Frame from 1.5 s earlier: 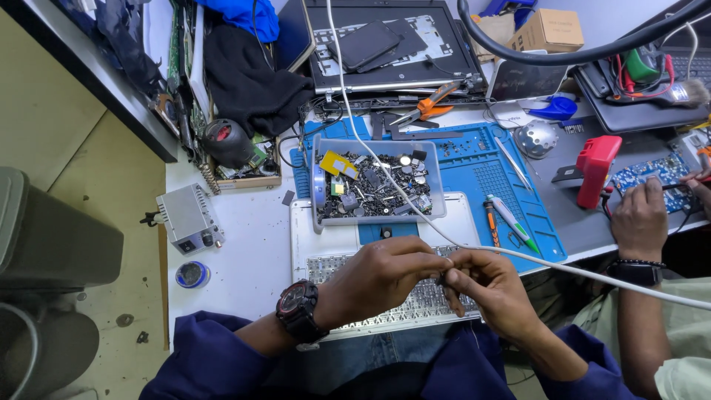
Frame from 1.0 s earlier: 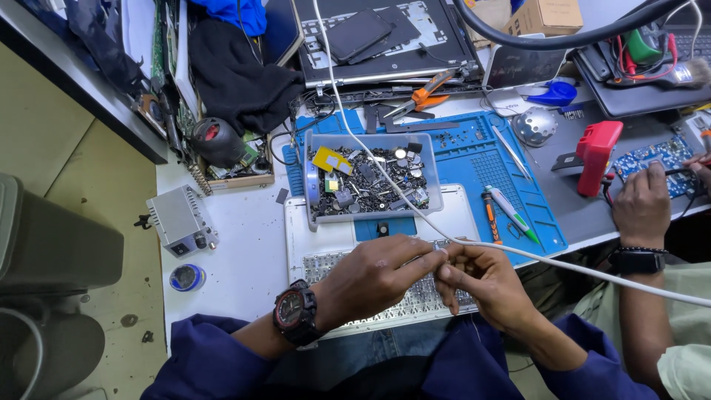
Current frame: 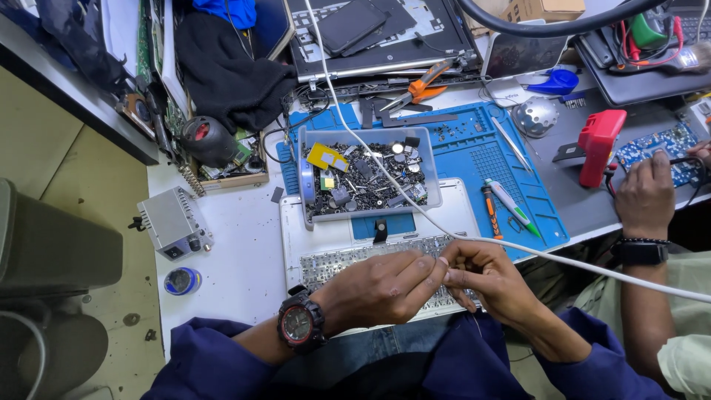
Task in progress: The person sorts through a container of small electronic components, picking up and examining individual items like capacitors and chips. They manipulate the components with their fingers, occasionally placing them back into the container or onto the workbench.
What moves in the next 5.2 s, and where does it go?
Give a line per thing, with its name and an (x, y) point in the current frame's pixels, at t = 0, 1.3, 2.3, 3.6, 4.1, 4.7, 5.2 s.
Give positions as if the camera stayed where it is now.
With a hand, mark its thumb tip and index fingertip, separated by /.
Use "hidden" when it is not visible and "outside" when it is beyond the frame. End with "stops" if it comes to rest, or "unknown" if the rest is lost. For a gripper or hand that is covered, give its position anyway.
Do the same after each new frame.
white cable: (421, 211) (421, 211) (421, 211) (421, 211) (421, 211) (421, 211) (367, 183)
left hand: (434, 272)/(442, 265) (433, 269)/(437, 244) (423, 250)/(417, 248) unknown
right hand: (440, 275)/(442, 277) (458, 246)/(459, 241) outside outside unknown

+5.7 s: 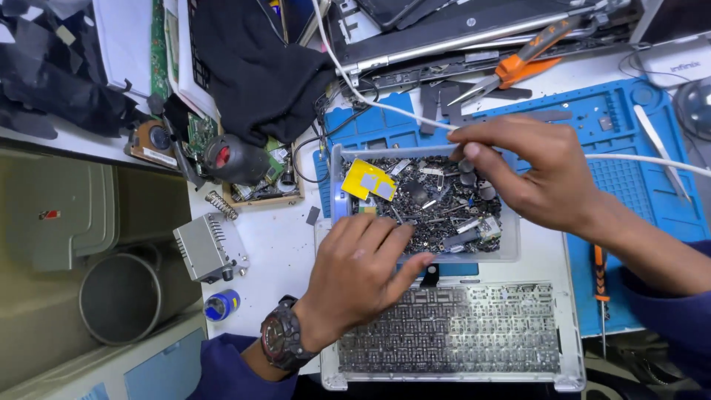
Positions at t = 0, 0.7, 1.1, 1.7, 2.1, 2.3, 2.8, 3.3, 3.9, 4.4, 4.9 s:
clear plastic container of screws and small parts: (424, 204) (431, 215) (428, 218) (426, 222) (425, 223) (425, 225) (427, 225) (426, 226) (426, 226) (426, 227) (423, 216)
white cable: (444, 126) (430, 121) stops
left hand: (431, 257)/(408, 233) (477, 257)/(429, 248) (456, 232)/(419, 184) (458, 277)/(435, 230) (454, 285)/(392, 247) (445, 295)/(412, 243) (447, 280)/(433, 202) (449, 285)/(400, 242) (447, 287)/(423, 222) (451, 270)/(423, 207) (443, 218)/(438, 206)
right hand: (465, 151)/(451, 141) (466, 156)/(450, 150) (464, 154)/(447, 150) (465, 157)/(446, 151) (465, 158)/(445, 151) (466, 161)/(444, 151) (468, 164)/(444, 152) (466, 164)/(444, 152) (465, 164)/(443, 153) (471, 160)/(444, 153) (491, 153)/(453, 150)

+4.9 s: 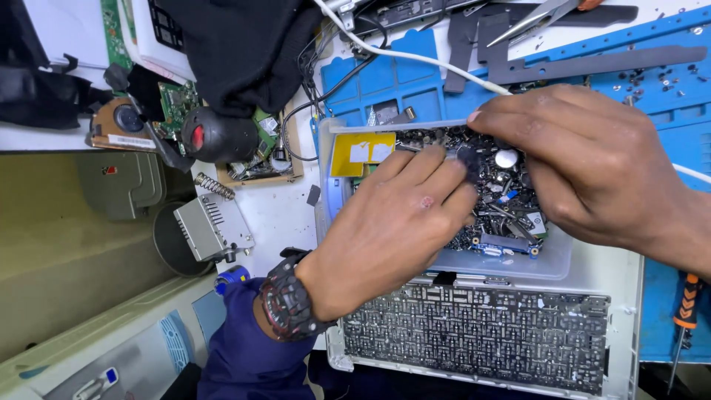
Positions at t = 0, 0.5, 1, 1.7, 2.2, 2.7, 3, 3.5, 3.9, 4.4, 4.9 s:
left hand: (461, 217)/(454, 202) (449, 200)/(467, 182) (407, 250)/(397, 261) (423, 218)/(417, 231) (452, 214)/(445, 220) (455, 190)/(441, 210) (448, 173)/(431, 204) (461, 182)/(455, 197) (487, 227)/(494, 233) (456, 226)/(434, 247) (468, 233)/(466, 243)
right hand: (538, 133)/(479, 126) (527, 131)/(475, 126) (519, 134)/(470, 128) (511, 135)/(471, 128) stops

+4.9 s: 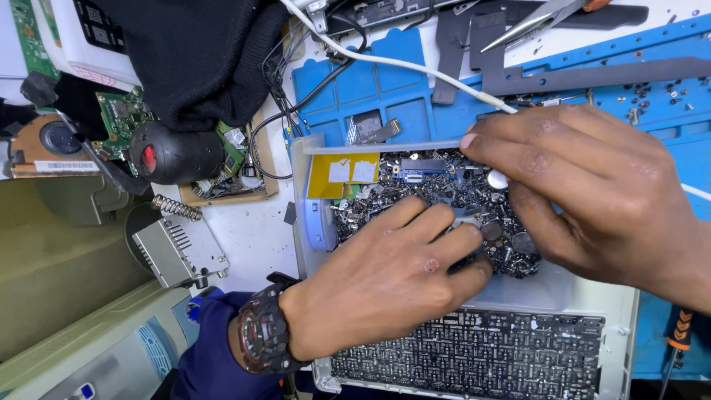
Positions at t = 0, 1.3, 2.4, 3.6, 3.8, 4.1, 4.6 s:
clear plastic container of screws and small parts: (434, 223) (441, 209) (441, 210) (437, 212) (435, 211) (437, 215) (441, 218)
left hand: (465, 264)/(462, 274) (474, 223)/(505, 208) (476, 202)/(448, 238) (468, 205)/(458, 221) (463, 210)/(441, 238) (472, 197)/(477, 195) (491, 216)/(488, 221)
right hand: (512, 166)/(473, 152) (517, 167)/(477, 149) (542, 148)/(478, 148) (533, 150)/(474, 148) (534, 150)/(472, 148) (533, 154)/(477, 148) (539, 166)/(486, 146)

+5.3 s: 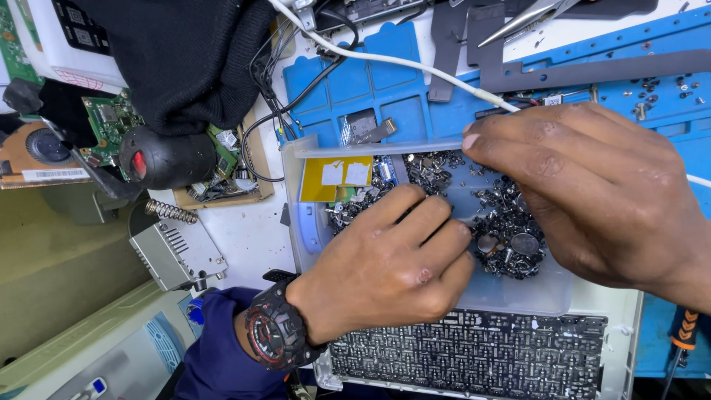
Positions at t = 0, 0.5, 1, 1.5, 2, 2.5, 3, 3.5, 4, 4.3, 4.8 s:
clear plastic container of screws and small parts: (428, 224) (432, 228) (429, 228) (427, 226) (424, 228) (423, 226) (423, 227) (422, 228) (439, 248) stops
left hand: (467, 235)/(439, 269) (480, 220)/(473, 234) (467, 223)/(445, 253) (473, 225)/(461, 234) (469, 227)/(441, 252) (472, 233)/(447, 255) (473, 240)/(441, 262) (463, 223)/(443, 242) (456, 255)/(461, 264) (442, 237)/(449, 243) (460, 239)/(450, 246)
right hand: (521, 171)/(473, 155) (528, 174)/(479, 155) (519, 170)/(475, 153) (520, 168)/(474, 152) (518, 166)/(471, 151) (517, 162)/(474, 150) (515, 162)/(475, 150) (516, 163)/(473, 150) (520, 184)/(477, 165) stops

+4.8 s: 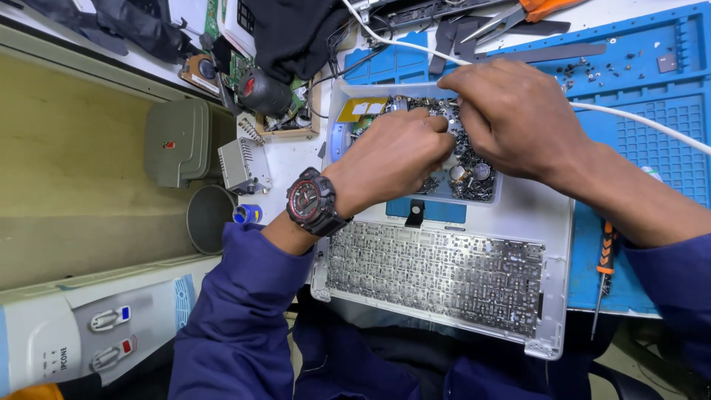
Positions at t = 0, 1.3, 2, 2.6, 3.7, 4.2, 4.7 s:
clear plastic container of screws and small parts: (417, 143) (412, 144) (414, 144) (413, 141) (407, 136) (403, 127) (402, 119)
left hand: (434, 156)/(427, 160) (418, 285)/(398, 291) (429, 336)/(418, 301) (429, 340)/(412, 297) (422, 136)/(429, 138) (442, 180)/(409, 157) (447, 201)/(415, 174)
right hand: (468, 100)/(445, 86) (465, 103)/(442, 88) (467, 101)/(447, 88) (465, 93)/(449, 84) (471, 83)/(437, 70) (474, 73)/(440, 74) (472, 69)/(439, 74)

